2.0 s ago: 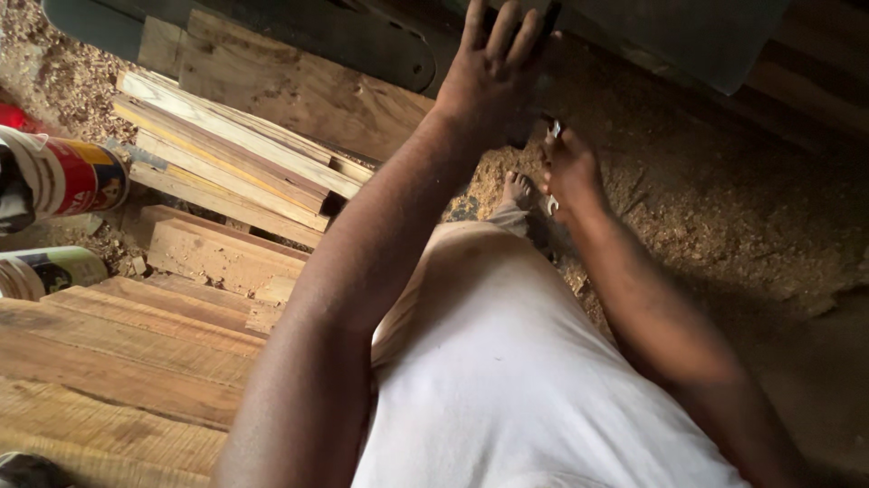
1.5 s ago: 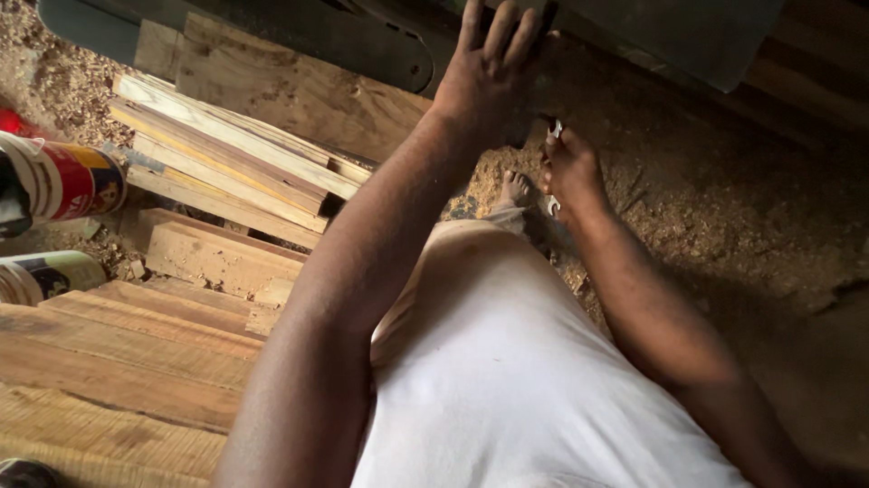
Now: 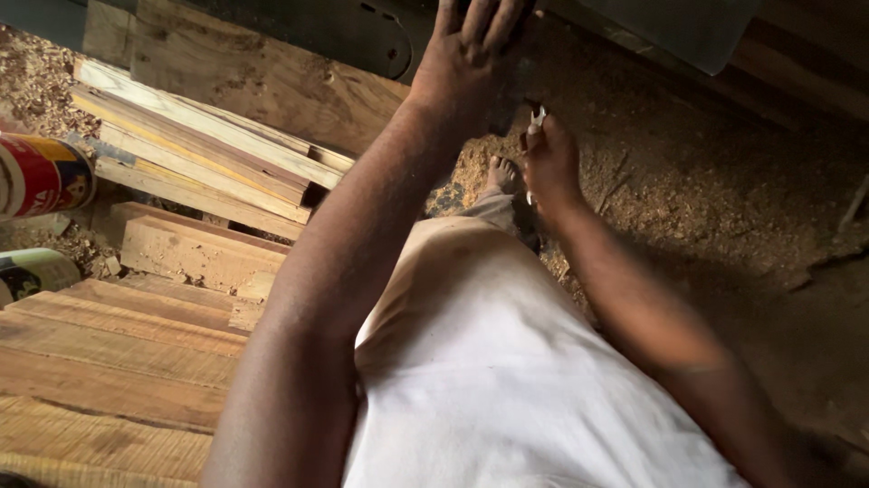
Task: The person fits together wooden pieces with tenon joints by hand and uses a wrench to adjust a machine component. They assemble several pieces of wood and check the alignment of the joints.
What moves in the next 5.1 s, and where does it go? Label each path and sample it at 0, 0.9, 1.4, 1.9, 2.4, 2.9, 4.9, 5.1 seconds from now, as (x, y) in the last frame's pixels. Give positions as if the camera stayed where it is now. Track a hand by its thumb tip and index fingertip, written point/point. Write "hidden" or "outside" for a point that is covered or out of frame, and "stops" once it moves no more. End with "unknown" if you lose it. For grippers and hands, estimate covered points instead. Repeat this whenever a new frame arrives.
small steel open-ended wrench: (532, 152) (535, 131) (533, 133) (531, 135) (528, 137) (538, 128) (543, 145) (546, 143)
left hand: (502, 112)/(538, 11) (518, 94)/(533, 25) (510, 86)/(532, 35) (523, 89)/(534, 11) (514, 97)/(534, 11) (519, 101)/(562, 27) unknown
right hand: (537, 126)/(526, 135) (528, 134)/(533, 101) (515, 109)/(519, 91) (517, 67)/(528, 34) (507, 110)/(505, 108) (528, 115)/(528, 100) (524, 117)/(527, 99) (518, 123)/(511, 118)

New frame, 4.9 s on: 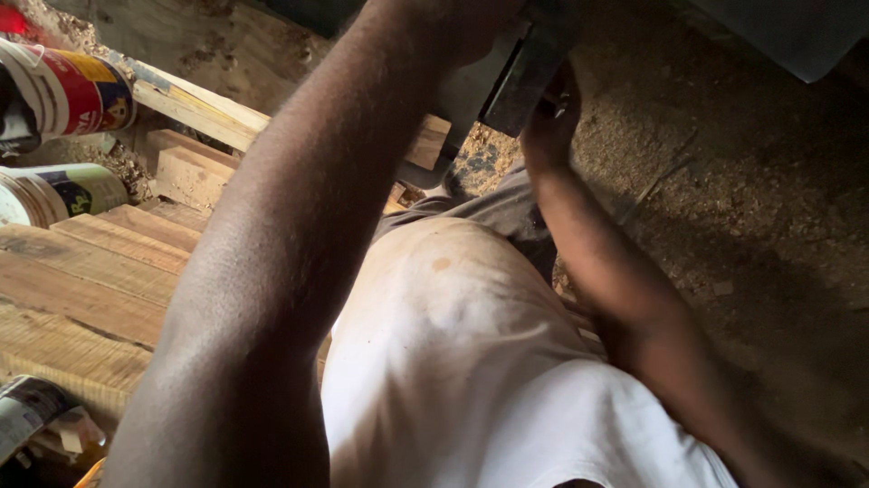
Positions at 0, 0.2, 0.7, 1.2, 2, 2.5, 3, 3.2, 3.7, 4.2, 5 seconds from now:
small steel open-ended wrench: (558, 111) (561, 109) (538, 133) (562, 123) outside outside stops
long brown cracked wooden piece with tenons: (238, 54) (238, 54) (238, 54) (238, 54) (227, 91) (282, 169) (346, 59) (330, 35) outside outside outside
right hand: (538, 78)/(545, 57) (530, 85)/(523, 77) (518, 117)/(519, 126) (532, 122)/(526, 130) outside (357, 167)/(349, 123) (497, 112)/(456, 46) (486, 89)/(450, 36) (424, 66)/(359, 2) outside (762, 67)/(668, 58)

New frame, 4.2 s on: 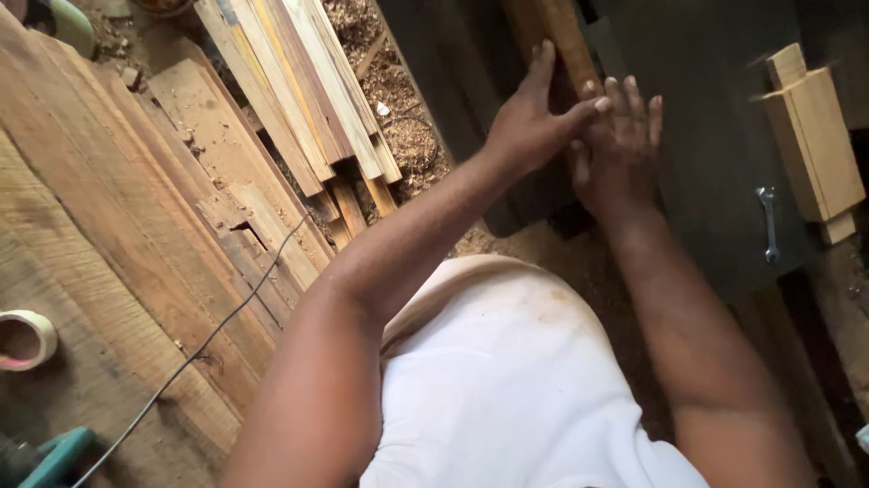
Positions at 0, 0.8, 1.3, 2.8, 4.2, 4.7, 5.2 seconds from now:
long brown cracked wooden piece with tenons: (559, 41) (748, 309) (754, 332) (757, 389) (541, 202) (503, 207) (496, 179)
left hand: (603, 111)/(542, 42) (706, 311)/(678, 223) (758, 371)/(724, 235) (727, 464)/(764, 297) (561, 246)/(509, 183) (496, 274)/(474, 226) (404, 301)/(388, 263)
right hand: (584, 144)/(594, 90) (764, 378)/(723, 341) (707, 390)/(667, 352) (728, 363)/(702, 315) (585, 289)/(565, 247) (539, 313)/(568, 238) (541, 261)/(540, 206)

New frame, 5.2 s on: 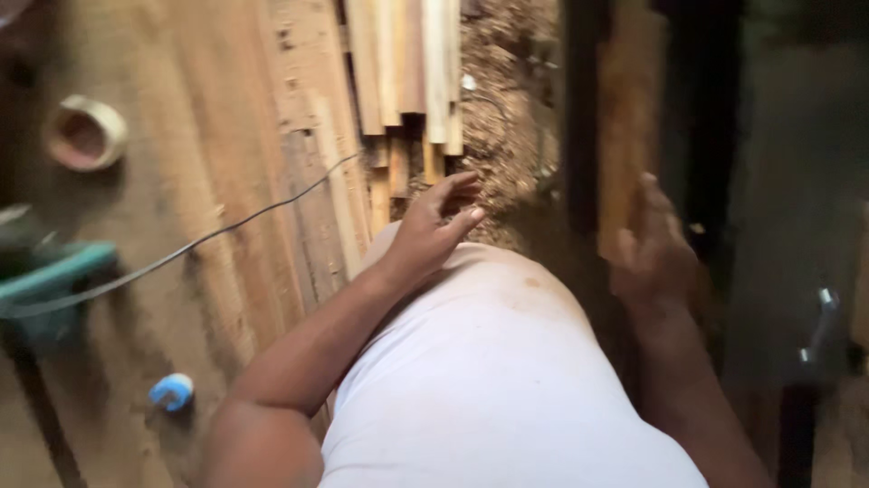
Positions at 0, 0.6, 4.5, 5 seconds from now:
long brown cracked wooden piece with tenons: (630, 129) hidden (585, 157) (585, 157)
left hand: (482, 214)/(477, 176) (181, 361)/(141, 367) unknown
right hand: (623, 231)/(651, 177) (488, 268)/(485, 219) unknown

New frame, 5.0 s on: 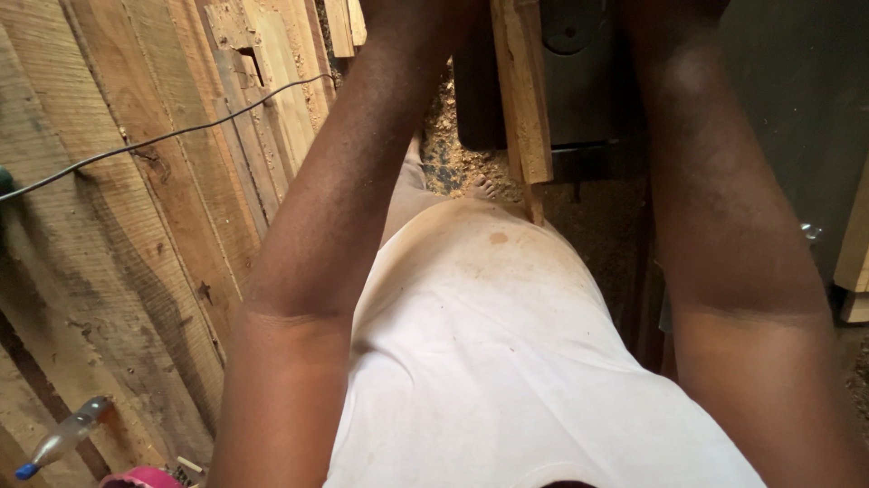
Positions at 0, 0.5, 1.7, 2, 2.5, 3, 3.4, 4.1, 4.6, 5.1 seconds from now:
long brown cracked wooden piece with tenons: (521, 75) (521, 75) (553, 48) (550, 67) (554, 17) (590, 162) (635, 95) outside outside outside

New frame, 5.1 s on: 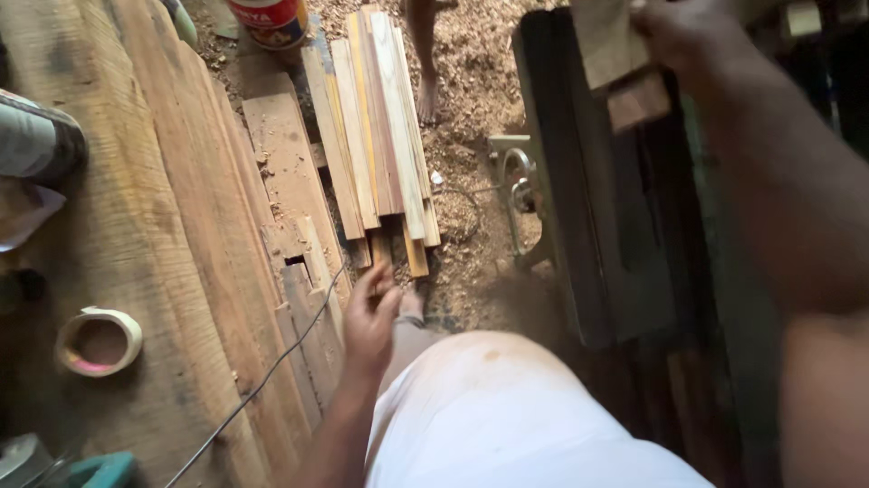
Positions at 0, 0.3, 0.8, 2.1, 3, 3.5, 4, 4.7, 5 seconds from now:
long brown cracked wooden piece with tenons: (614, 27) (650, 200) (663, 297) (617, 315) (605, 353) (616, 369) (613, 340) (688, 311) (730, 319)
thin wooden strip: hidden hidden hidden hidden hidden hidden hidden (608, 399) (618, 425)
left hand: (396, 296)/(388, 271) (596, 317)/(610, 250) (638, 363)/(661, 326) (481, 290)/(499, 185) (522, 214)/(494, 160) (548, 281)/(501, 180) (584, 311)/(568, 263) (578, 312)/(543, 301) (562, 366)/(511, 353)
right hand: (646, 9)/outside (686, 264)/(653, 221) (689, 327)/(651, 301) (650, 368)/(603, 335) (649, 405)/(581, 375) (645, 379)/(586, 365) (630, 396)/(629, 342) (698, 372)/(651, 325) (733, 392)/(674, 327)

